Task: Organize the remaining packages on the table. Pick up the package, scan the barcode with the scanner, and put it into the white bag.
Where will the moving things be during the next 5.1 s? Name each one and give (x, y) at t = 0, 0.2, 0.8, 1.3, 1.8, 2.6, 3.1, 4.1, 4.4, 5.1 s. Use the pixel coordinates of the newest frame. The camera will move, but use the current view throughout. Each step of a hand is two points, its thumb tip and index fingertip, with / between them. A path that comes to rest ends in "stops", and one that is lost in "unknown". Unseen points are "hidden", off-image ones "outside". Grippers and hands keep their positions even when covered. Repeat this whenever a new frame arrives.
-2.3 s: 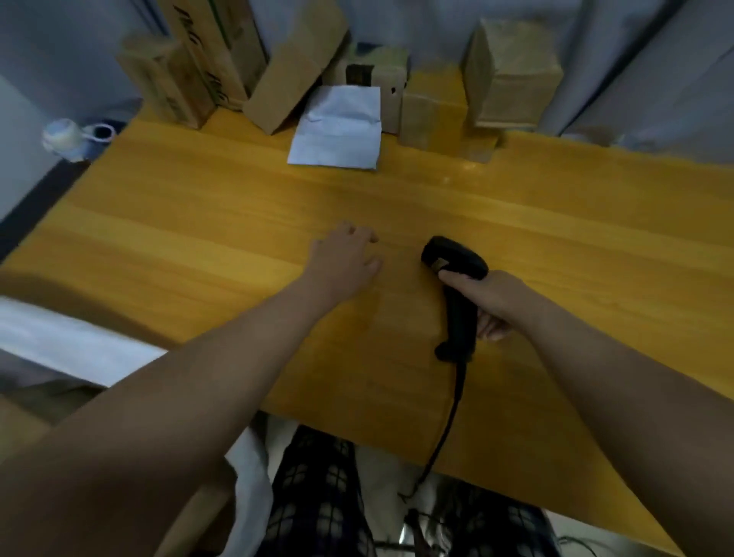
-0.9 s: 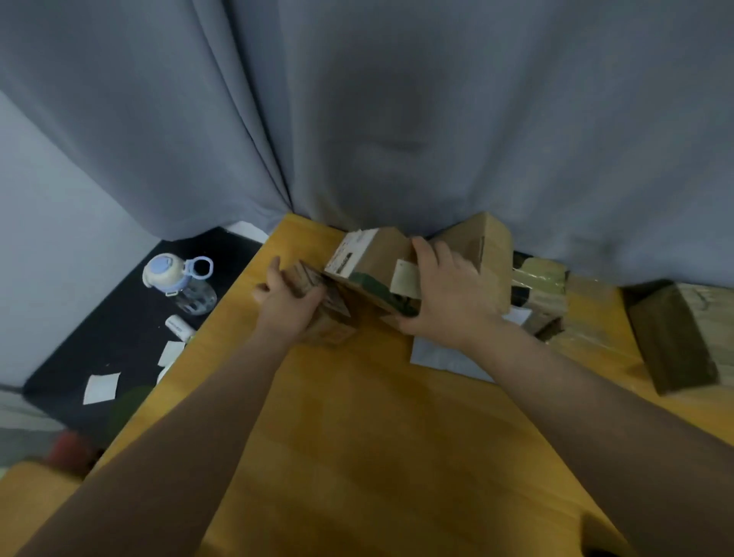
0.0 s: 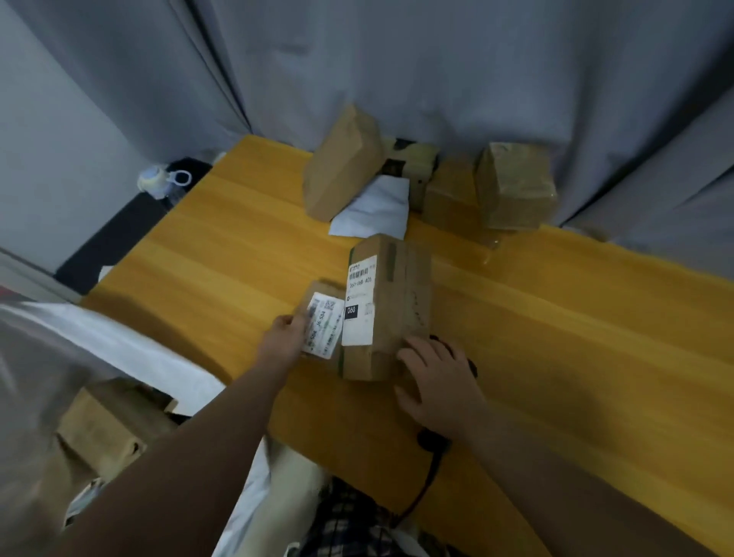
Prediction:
black barcode scanner: (438, 427) (438, 427) (438, 427) (438, 427) (438, 427) (438, 427) (485, 385) (506, 423) (527, 433) (538, 437)
long P&G cardboard box with green trim: (385, 306) (395, 309) (395, 309) (395, 309) (395, 309) (392, 376) (394, 367) (422, 387) (413, 405) (407, 406)
small cardboard box with white label: (323, 325) (307, 352) stops
flat cardboard box with 010 label: (343, 162) (343, 162) (354, 164) (397, 189) (456, 273) (438, 295) stops
medium worn cardboard box: (516, 185) (516, 185) (504, 184) (498, 247) (527, 327) (537, 339) stops
left hand: (308, 306)/(299, 318) (324, 247)/(307, 252) (375, 107)/(359, 123) (419, 124)/(401, 141) (492, 234)/(460, 214) (432, 369)/(423, 314) (408, 454)/(407, 383) (386, 477)/(381, 417) (384, 491)/(390, 434) (336, 436)/(317, 459)
right hand: (394, 388)/(399, 363) (410, 289)/(420, 284) (482, 162)/(528, 142) (502, 182)/(513, 199) (554, 288)/(569, 291) (471, 358)/(479, 346) (443, 447)/(513, 431) (449, 501)/(472, 495) (467, 506)/(498, 492) (488, 502)/(510, 475)

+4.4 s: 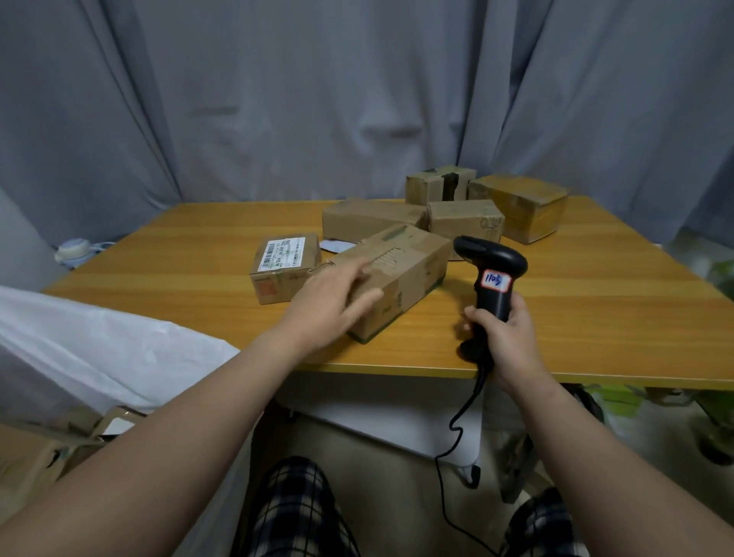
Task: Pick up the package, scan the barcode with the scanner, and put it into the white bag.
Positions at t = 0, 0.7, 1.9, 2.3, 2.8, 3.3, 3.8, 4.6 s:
black barcode scanner: (491, 294) (495, 267) (454, 245) (422, 279) (422, 282) (344, 280) (186, 359) (207, 362)
long P&G cardboard box with green trim: (388, 276) (383, 276) (357, 258) (334, 250) (331, 250) (250, 251) outside outside
left hand: (385, 289)/(373, 250) (325, 259)/(312, 274) (364, 286)/(317, 218) (350, 286)/(296, 229) (345, 283)/(290, 231) (252, 303)/(185, 240) outside (99, 423)/(78, 372)
right hand: (464, 309)/(481, 285) (468, 243)/(477, 238) (415, 243)/(421, 237) (381, 291)/(396, 312) (382, 294)/(393, 315) (274, 303)/(288, 309) (72, 419)/(102, 416) (105, 388)/(125, 394)

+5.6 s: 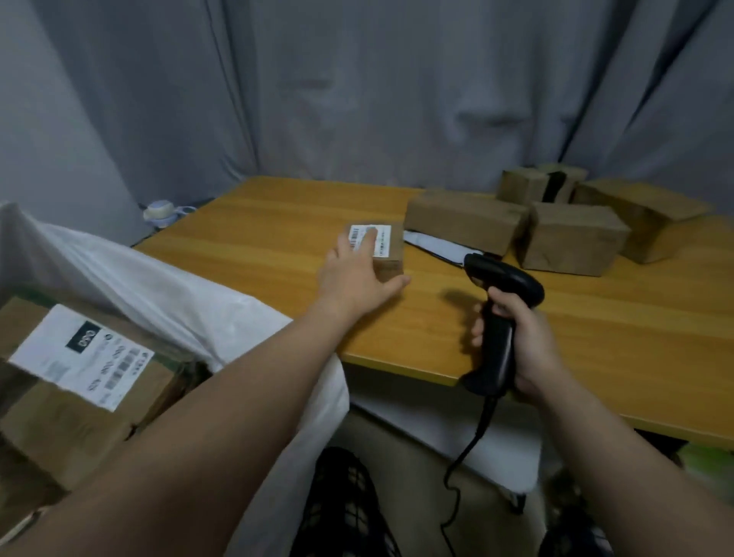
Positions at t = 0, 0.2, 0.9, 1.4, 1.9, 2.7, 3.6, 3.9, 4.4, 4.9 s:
black barcode scanner: (499, 319) (511, 316) (504, 310) (496, 340) (492, 349) (498, 372) (289, 390) (304, 392) (490, 340) (578, 298)
small cardboard box with white label: (376, 248) (375, 246) (429, 290) (425, 292) (418, 294) (419, 294) (134, 422) (181, 393) (226, 387) (226, 387)
left hand: (408, 275)/(373, 228) (413, 260)/(372, 231) (415, 289)/(383, 267) (427, 317)/(375, 239) (424, 319)/(368, 246) (423, 318)/(364, 248) (148, 407)/(129, 337) (226, 405)/(220, 348) (370, 334)/(367, 312) (495, 249)/(503, 191)
right hand: (486, 289)/(474, 309) (501, 285)/(486, 305) (492, 292)/(488, 290) (469, 339)/(487, 362) (460, 340)/(471, 361) (471, 376)/(485, 401) (269, 410)/(292, 417) (289, 415)/(302, 416) (469, 313)/(466, 320) (570, 271)/(553, 284)

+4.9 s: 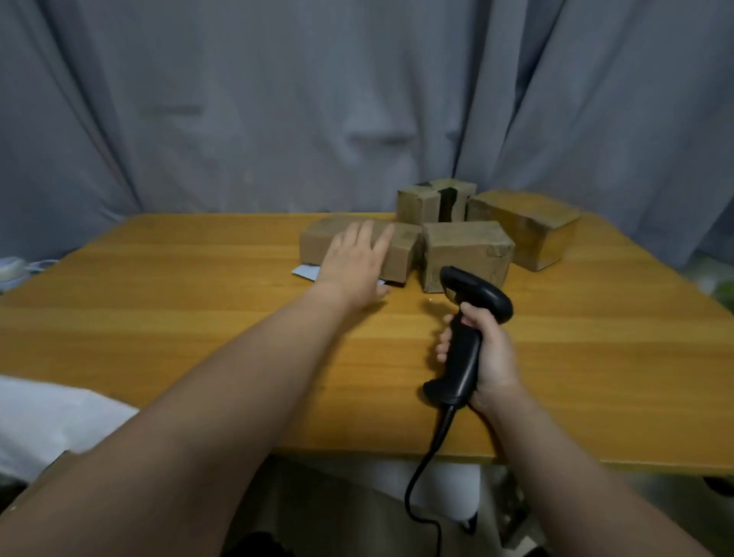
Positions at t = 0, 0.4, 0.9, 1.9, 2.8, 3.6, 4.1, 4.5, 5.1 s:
black barcode scanner: (468, 331) (464, 331) (463, 334) (532, 281) (361, 403) (388, 438) (403, 426) (350, 443) (105, 442)
flat cardboard box with 010 label: (358, 246) (359, 243) (314, 255) (381, 280) (298, 314) (288, 306) (266, 280) (219, 320) outside
left hand: (389, 280)/(387, 218) (397, 270)/(418, 245) (258, 256)/(228, 224) (321, 312)/(269, 256) (288, 340)/(236, 299) (273, 332)/(224, 301) (259, 330)/(203, 293) (191, 378)/(121, 334) outside
right hand: (457, 303)/(443, 318) (455, 303)/(442, 319) (452, 306)/(440, 323) (452, 296)/(491, 245) (315, 409)/(359, 442) (350, 420)/(359, 488) (363, 417)/(376, 466) (293, 463)/(307, 462) (67, 490)/(94, 457)

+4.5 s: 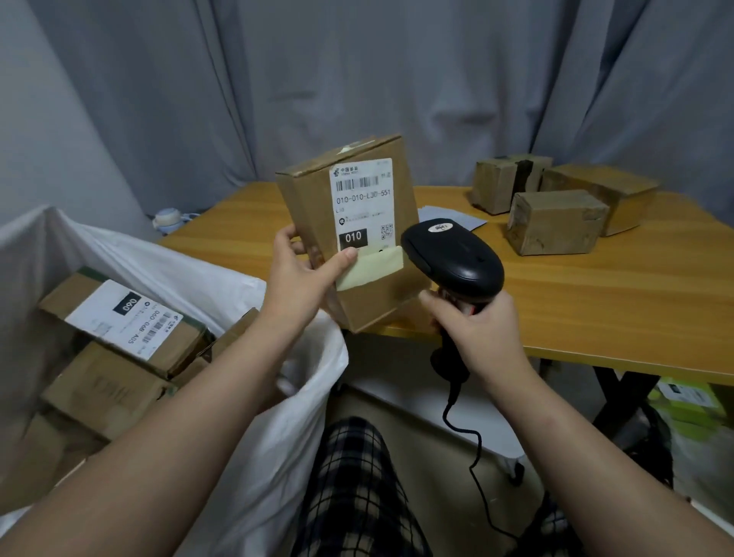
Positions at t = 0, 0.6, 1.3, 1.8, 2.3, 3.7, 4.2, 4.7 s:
black barcode scanner: (455, 285) (291, 292) (245, 330) (184, 360) (219, 344) (519, 268) (525, 270) (539, 249)
flat cardboard box with 010 label: (353, 232) outside outside outside (11, 460) hidden hidden (75, 425)
grey plastic mailer: (451, 217) (451, 217) (451, 217) (451, 217) (451, 217) (426, 229) (424, 227) (440, 244)
left hand: (351, 251)/(308, 224) (37, 269)/outside (57, 353)/outside (69, 425)/(30, 360) (137, 423)/(102, 401) (440, 237)/(438, 232) (385, 184)/(388, 193) (381, 249)/(385, 254)
right hand: (418, 294)/(427, 294) (272, 314)/(282, 302) (236, 364)/(242, 360) (191, 389)/(195, 385) (216, 371)/(222, 368) (511, 252)/(499, 265) (507, 257)/(508, 258) (493, 251)/(508, 238)

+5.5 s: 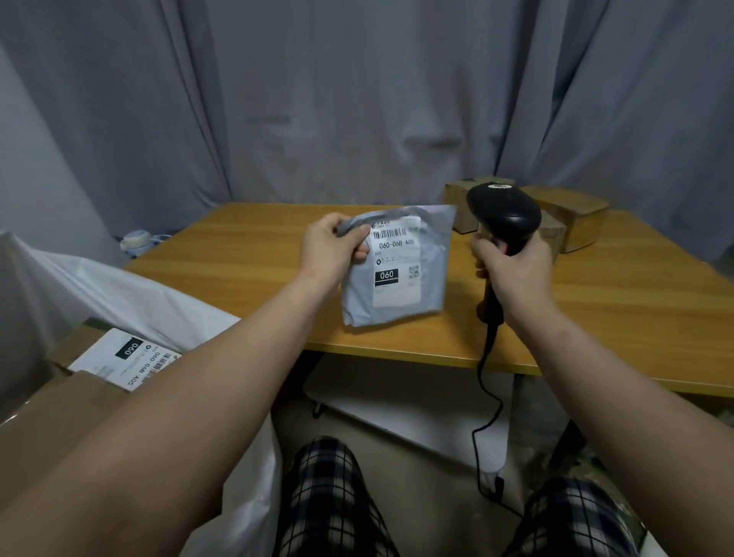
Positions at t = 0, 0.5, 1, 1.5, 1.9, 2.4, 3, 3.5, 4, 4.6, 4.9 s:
black barcode scanner: (501, 235) (445, 307) (444, 321) (444, 324) (376, 306) (196, 357) (316, 324) (552, 305) (581, 289) (576, 291) (547, 296)
grey plastic mailer: (396, 264) (381, 264) (382, 264) (383, 264) (304, 254) (27, 382) (202, 368) (212, 396) hidden hidden hidden
medium worn cardboard box: (550, 233) (550, 233) (550, 233) (550, 233) (550, 233) (550, 233) (550, 233) (550, 233) (534, 233) (467, 262) (461, 268)
left hand: (365, 230)/(361, 232) (343, 230)/(341, 240) (340, 227)/(339, 238) (345, 282)/(342, 281) (259, 281)/(268, 293) outside (204, 335)/(178, 305) (472, 287)/(462, 266) (527, 239)/(518, 204) (450, 300)/(450, 253) (446, 247)/(417, 229)
right hand: (471, 239)/(484, 232) (419, 305)/(436, 331) (424, 327)/(436, 346) (419, 329)/(426, 340) (345, 313)/(360, 324) (161, 374)/(187, 378) (290, 332)/(301, 337) (535, 280)/(531, 289) (573, 270)/(559, 276) (568, 272)/(555, 279) (538, 279)/(528, 285)

